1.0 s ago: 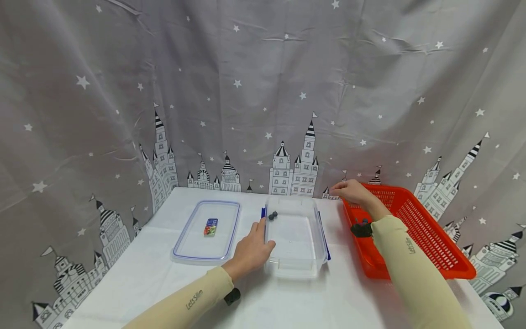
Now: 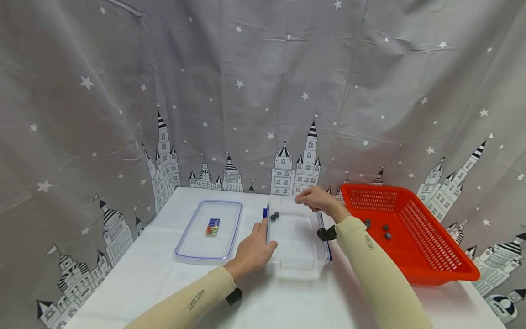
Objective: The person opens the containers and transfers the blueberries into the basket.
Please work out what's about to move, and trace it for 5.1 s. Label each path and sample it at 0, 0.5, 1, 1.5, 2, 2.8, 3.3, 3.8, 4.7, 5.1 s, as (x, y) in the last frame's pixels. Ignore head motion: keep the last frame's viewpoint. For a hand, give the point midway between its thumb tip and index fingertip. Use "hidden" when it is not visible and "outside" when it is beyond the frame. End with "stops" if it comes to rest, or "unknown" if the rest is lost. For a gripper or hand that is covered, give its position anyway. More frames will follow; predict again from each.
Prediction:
blueberry: (277, 215) (277, 215) (277, 215) (277, 215) (277, 215) (275, 217) (274, 217) (274, 218) (280, 208) (286, 203)
right hand: (285, 201) (276, 206) (271, 209) (271, 213) (269, 216) (266, 216) (265, 217) (266, 217) (271, 208) (277, 203)

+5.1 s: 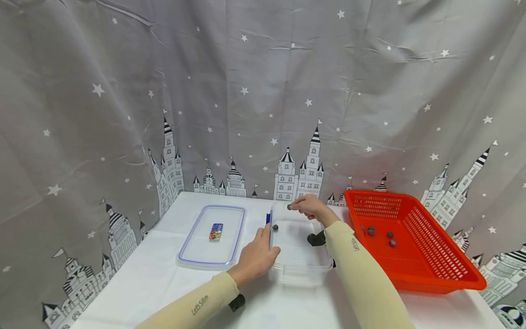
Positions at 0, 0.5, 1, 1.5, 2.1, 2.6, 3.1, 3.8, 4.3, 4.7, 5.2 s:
blueberry: (289, 207) (307, 200) (327, 200) (346, 202) (368, 215) hidden hidden hidden hidden (404, 266) (404, 266)
right hand: (280, 208) (298, 200) (318, 200) (337, 202) (357, 217) (365, 224) (352, 212) (322, 196) (299, 199) (285, 204) (277, 211)

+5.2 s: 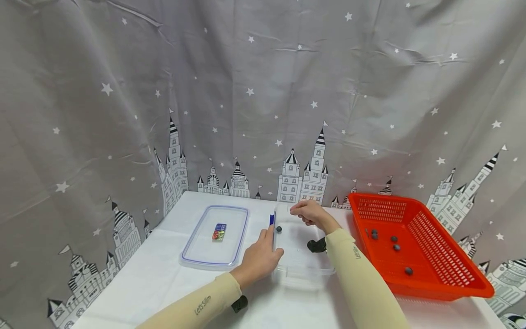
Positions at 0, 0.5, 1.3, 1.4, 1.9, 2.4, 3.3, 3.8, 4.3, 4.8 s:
blueberry: (279, 228) (279, 228) (279, 228) (279, 228) (279, 228) (279, 229) (284, 224) (295, 211) (307, 202) (333, 203)
right hand: (281, 212) (276, 216) (274, 223) (274, 224) (271, 226) (270, 229) (275, 225) (284, 212) (298, 202) (325, 204)

